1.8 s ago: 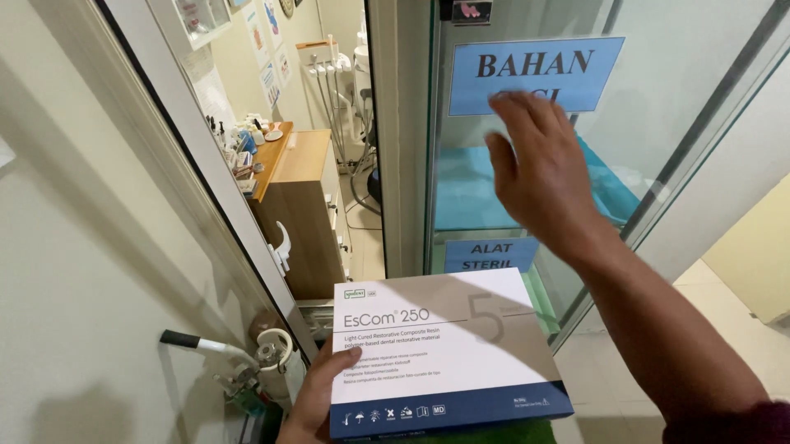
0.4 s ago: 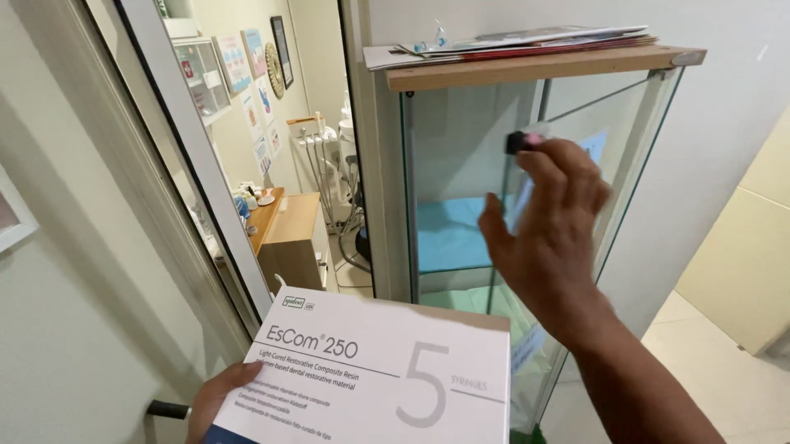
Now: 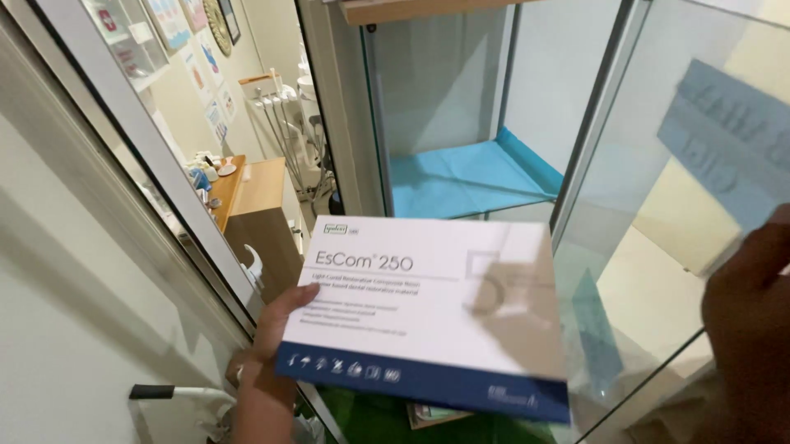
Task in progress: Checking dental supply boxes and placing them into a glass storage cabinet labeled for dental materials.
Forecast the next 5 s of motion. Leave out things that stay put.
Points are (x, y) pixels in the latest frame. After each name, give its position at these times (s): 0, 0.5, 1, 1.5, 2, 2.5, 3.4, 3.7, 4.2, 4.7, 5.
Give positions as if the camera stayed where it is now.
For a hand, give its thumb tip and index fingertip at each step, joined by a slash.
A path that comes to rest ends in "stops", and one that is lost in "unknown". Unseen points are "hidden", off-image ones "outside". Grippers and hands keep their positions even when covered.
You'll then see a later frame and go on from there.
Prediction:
white and navy EsCom 250 composite resin box: (426, 308) (502, 232) (492, 164) (476, 120) (469, 110) (470, 110) (473, 107) stops
glass cabinet door with blue labels: (679, 253) (696, 242) (657, 186) stops
left hand: (313, 288)/(344, 279) (425, 245)/(426, 217) (437, 185)/(433, 171) (434, 143)/(391, 140) (468, 123)/(439, 103) (461, 119)/(432, 103) (475, 77)/(471, 44) (475, 71)/(468, 37) (471, 66)/(465, 32) (463, 97)/(463, 53) (473, 114)/(461, 71)
right hand: (735, 237)/(758, 219) (739, 245)/(779, 247) (565, 194)/(598, 178) (534, 99)/(530, 86) (526, 74)/(527, 61) (505, 102)/(525, 71) (493, 78)/(501, 36) (492, 70)/(497, 33) (493, 75)/(510, 41) (468, 136)/(491, 123) (471, 146)/(487, 140)

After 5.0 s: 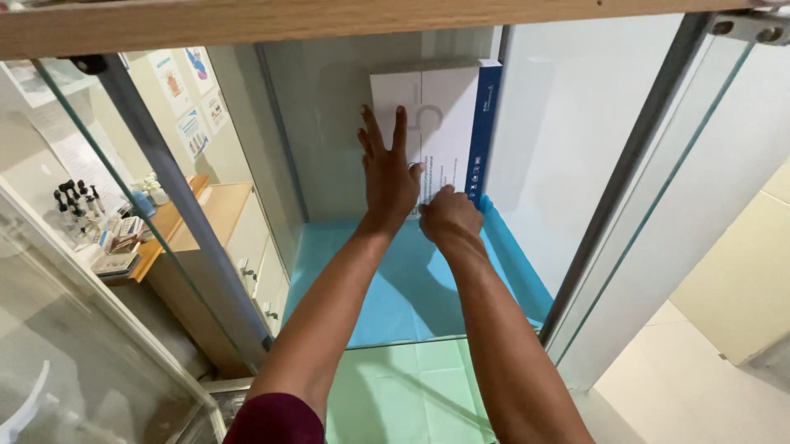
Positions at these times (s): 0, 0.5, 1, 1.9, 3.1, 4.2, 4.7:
left hand: (424, 165)/(401, 107) (406, 224)/(381, 189) (440, 310)/(436, 284) outside outside outside outside
right hand: (420, 208)/(447, 200) (422, 262)/(443, 240) (451, 412)/(459, 374) outside outside outside unknown

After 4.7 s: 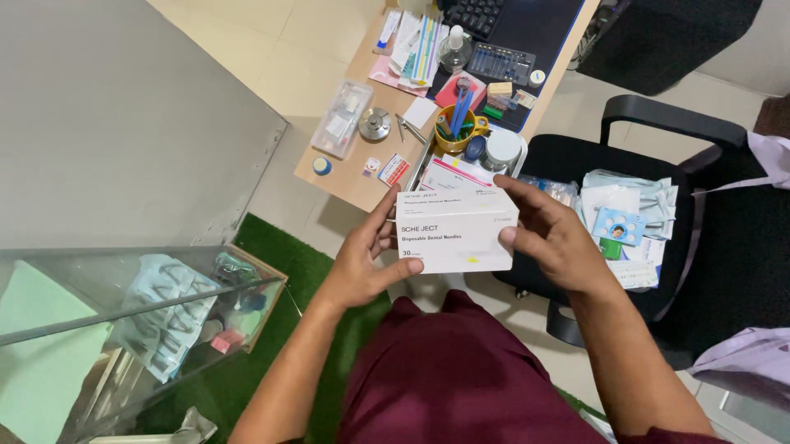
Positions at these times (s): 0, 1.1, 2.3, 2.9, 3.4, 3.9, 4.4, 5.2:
white SCHE JECT dental needle box: (454, 231) (441, 250) (443, 244) (426, 270) (445, 296) (433, 279) (471, 277) (480, 285)
left hand: (419, 267)/(396, 187) (408, 275)/(388, 189) (413, 292)/(392, 188) (409, 283)/(390, 206) (449, 332)/(419, 274) (433, 317)/(370, 213) (467, 338)/(421, 235) (467, 335)/(440, 237)
right hand: (503, 235)/(497, 184) (500, 249)/(493, 197) (513, 235)/(502, 205) (493, 301)/(498, 268) (468, 285)/(494, 215) (494, 297)/(496, 217) (528, 222)/(487, 195) (499, 233)/(464, 219)

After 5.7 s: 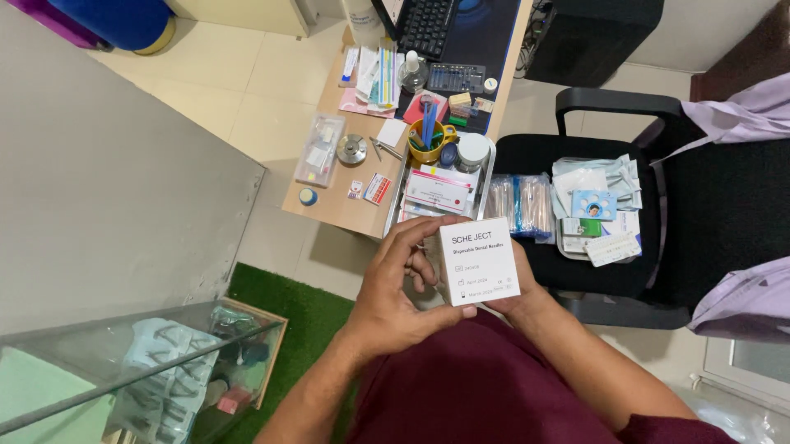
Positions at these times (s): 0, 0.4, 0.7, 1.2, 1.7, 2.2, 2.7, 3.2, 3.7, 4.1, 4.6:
white SCHE JECT dental needle box: (476, 260) (471, 259) (451, 239) (451, 227) (449, 226) (480, 233) (457, 213) (417, 213) (402, 210) (391, 209) (393, 219)
left hand: (465, 314)/(441, 222) (452, 314)/(427, 222) (405, 291)/(379, 213) (424, 281)/(381, 198) (423, 278)/(380, 198) (475, 288)/(462, 223) (456, 287)/(407, 193) (453, 267)/(346, 196) (456, 246)/(315, 206) (456, 250)/(318, 207) (466, 258)/(340, 212)
right hand: (482, 225)/(445, 221) (487, 224)/(450, 218) (512, 223)/(492, 196) (507, 221)/(501, 188) (504, 220)/(498, 187) (490, 200)/(458, 187) (510, 208)/(502, 180) (456, 262)/(467, 236) (452, 255)/(447, 235) (437, 250)/(430, 233) (417, 254)/(404, 213)

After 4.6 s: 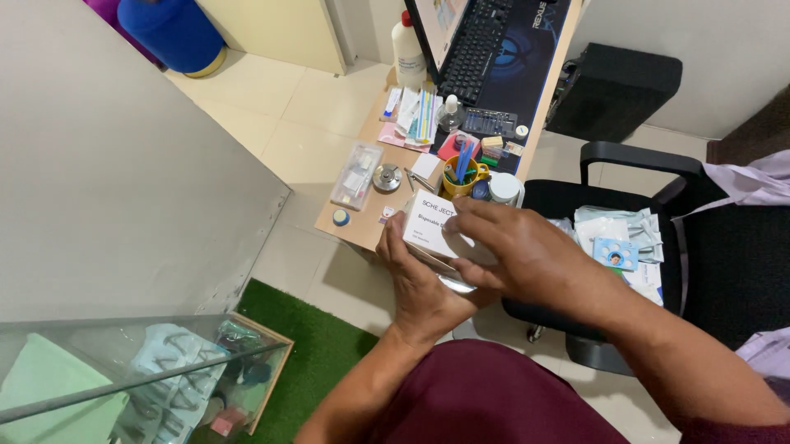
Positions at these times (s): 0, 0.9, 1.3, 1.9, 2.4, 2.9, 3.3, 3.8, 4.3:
white SCHE JECT dental needle box: (442, 234) (491, 252) (490, 264) (470, 248) (460, 237) (463, 243) (446, 255) (463, 268) (457, 280)
left hand: (503, 280)/(396, 222) (498, 303)/(422, 228) (468, 271)/(429, 217) (407, 243)/(428, 222) (391, 247)/(402, 214) (399, 244)/(410, 216) (383, 254)/(413, 233) (416, 271)/(424, 243) (435, 280)/(439, 252)
right hand: (463, 268)/(454, 229) (519, 170)/(519, 165) (492, 197)/(484, 206) (569, 166)/(515, 207) (551, 222)/(548, 206) (526, 235)/(517, 238) (517, 258)/(515, 243) (513, 273)/(507, 253) (484, 284)/(457, 261)

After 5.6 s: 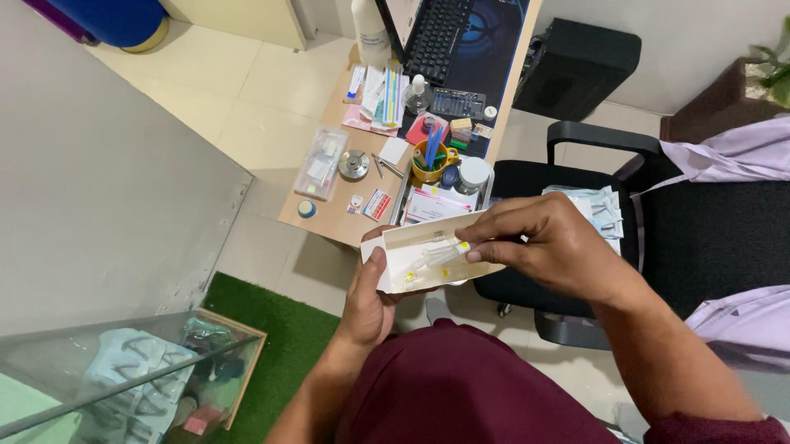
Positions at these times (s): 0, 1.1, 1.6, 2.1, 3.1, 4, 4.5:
left hand: (376, 249)/(395, 226) (377, 255)/(396, 231) (374, 249)/(393, 224) (375, 247)/(393, 224) (381, 251)/(398, 226) (380, 259)/(390, 219) (347, 254)/(401, 229)
right hand: (473, 256)/(459, 237) (478, 254)/(467, 244) (477, 253)/(468, 241) (479, 248)/(470, 237) (459, 256)/(452, 236) (500, 245)/(486, 216) (496, 249)/(484, 208)

